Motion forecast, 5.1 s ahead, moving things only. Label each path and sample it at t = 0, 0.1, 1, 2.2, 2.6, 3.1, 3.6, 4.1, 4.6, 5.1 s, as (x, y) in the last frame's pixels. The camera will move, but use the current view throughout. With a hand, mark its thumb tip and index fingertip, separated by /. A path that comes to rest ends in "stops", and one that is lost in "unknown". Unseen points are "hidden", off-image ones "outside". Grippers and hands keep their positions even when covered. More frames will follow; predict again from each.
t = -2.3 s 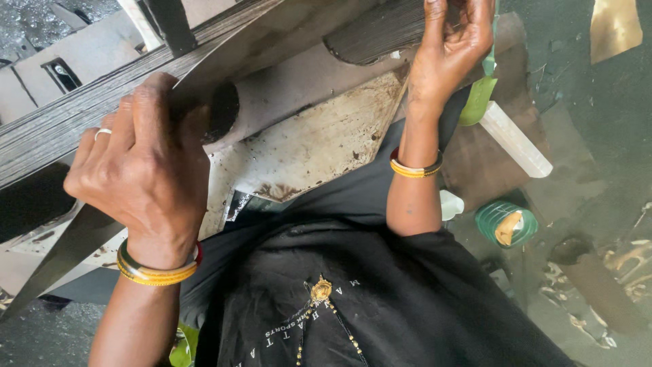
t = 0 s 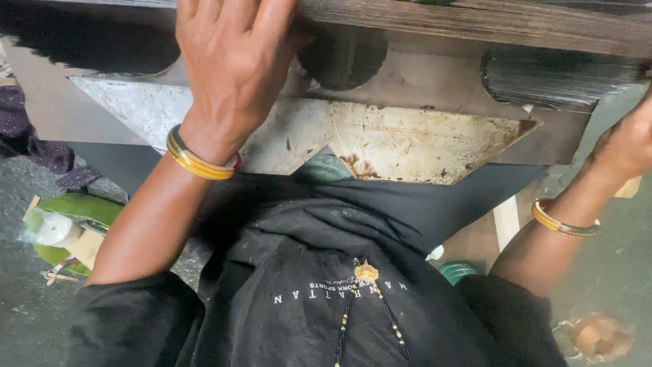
black-handled knife: outside outside outside (439, 42) (444, 60) outside outside outside hidden hidden
left hand: (286, 44)/(284, 7) (276, 39)/(277, 6) (262, 26)/(266, 0) outside (246, 2)/outside (255, 23)/(259, 7) unknown

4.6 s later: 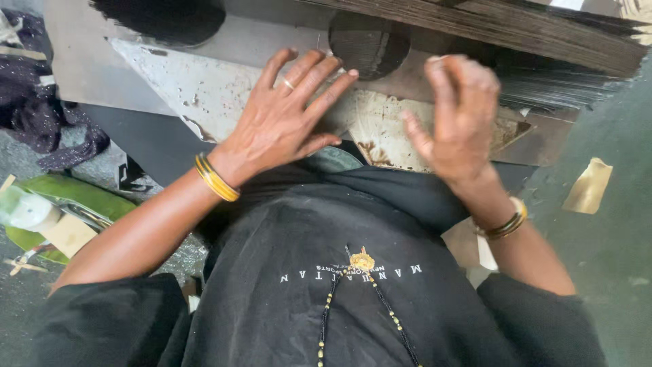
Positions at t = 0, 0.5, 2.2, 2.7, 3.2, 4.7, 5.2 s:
notched thin metal sheet: (357, 114) (347, 108) (235, 53) (284, 1) outside (313, 23) hidden
left hand: (334, 133)/(353, 62) (328, 150)/(321, 75) outside unknown
right hand: (404, 111)/(437, 54) (360, 149)/(385, 88) (384, 109)/(395, 111) (394, 57)/(391, 42) (386, 46)/(384, 43) (421, 69)/(432, 64) (428, 79)/(453, 38)

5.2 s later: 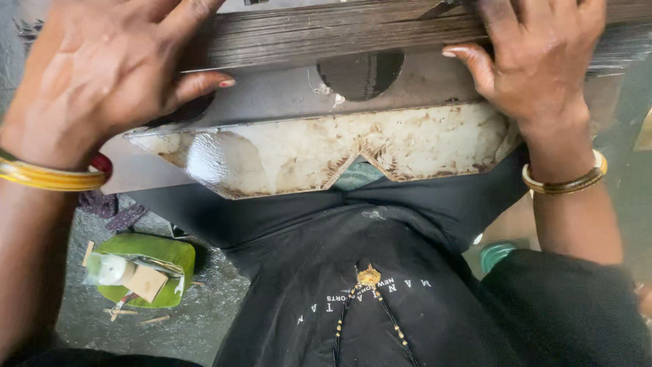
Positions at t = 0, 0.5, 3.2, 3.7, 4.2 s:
notched thin metal sheet: (357, 133) (357, 133) (431, 60) (432, 46) (428, 36)
left hand: (232, 84)/outside (264, 112)/(271, 61) (405, 80)/(405, 72) (394, 76)/(389, 71) (408, 76)/(399, 54)
right hand: (471, 65)/(496, 6) (461, 79)/(504, 17) unknown

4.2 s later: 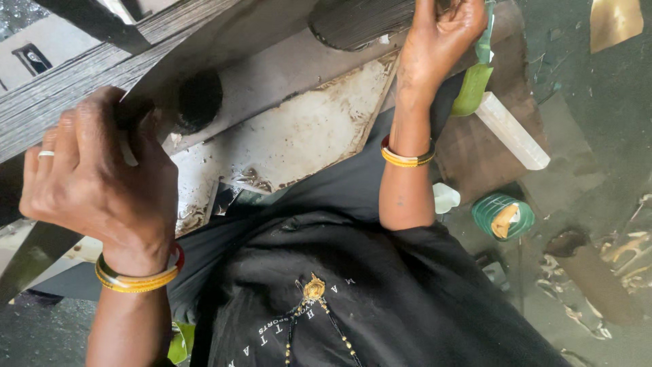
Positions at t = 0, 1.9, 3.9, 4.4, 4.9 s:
notched thin metal sheet: (188, 71) (186, 72) (215, 84) hidden hidden
left hand: (148, 128)/(119, 117) (155, 120)/(135, 101) (119, 149)/(108, 133) unknown

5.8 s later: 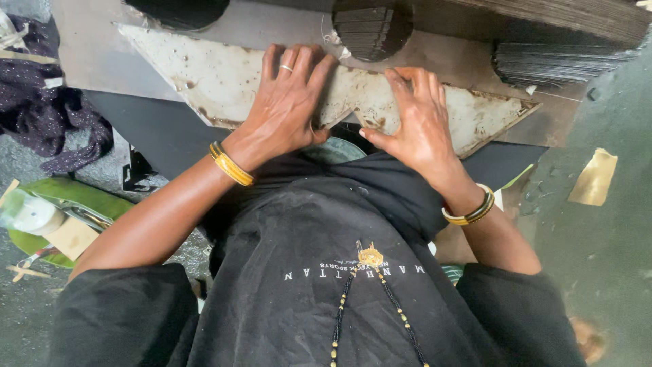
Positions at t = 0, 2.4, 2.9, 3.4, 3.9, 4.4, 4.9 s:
notched thin metal sheet: (354, 90) (235, 23) outside outside outside outside outside
right hand: (366, 134)/(390, 71) (386, 76)/(405, 81) (389, 38)/(406, 28) (377, 37)/(399, 32) (381, 51)/(407, 50) (408, 60)/(419, 56) (420, 47)/(424, 42)

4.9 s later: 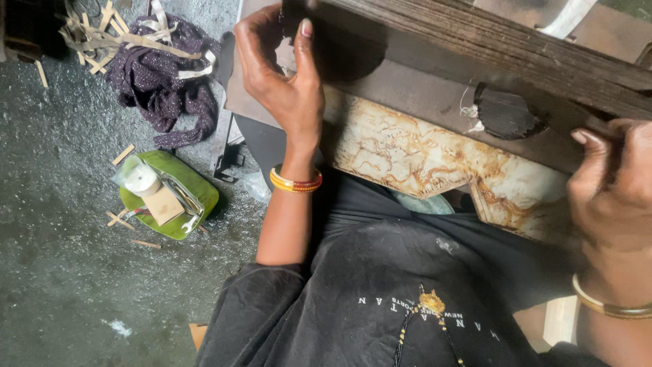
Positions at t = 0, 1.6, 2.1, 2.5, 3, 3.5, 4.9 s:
notched thin metal sheet: (469, 59) (600, 110) (624, 110) hidden hidden hidden hidden
right hand: (599, 152)/(606, 149) (648, 143)/outside outside outside outside outside (531, 265)/(546, 245)

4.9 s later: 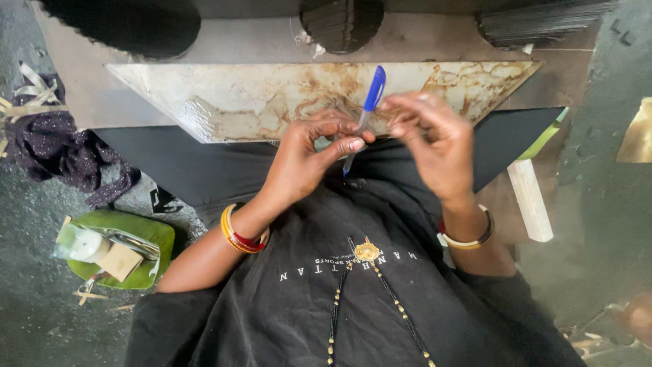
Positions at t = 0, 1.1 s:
ballpoint pen with blue cap: (364, 120) (507, 199)
left hand: (361, 149)/(365, 137) (332, 307)/(349, 307)
right hand: (388, 133)/(388, 107) (574, 208)/(597, 182)

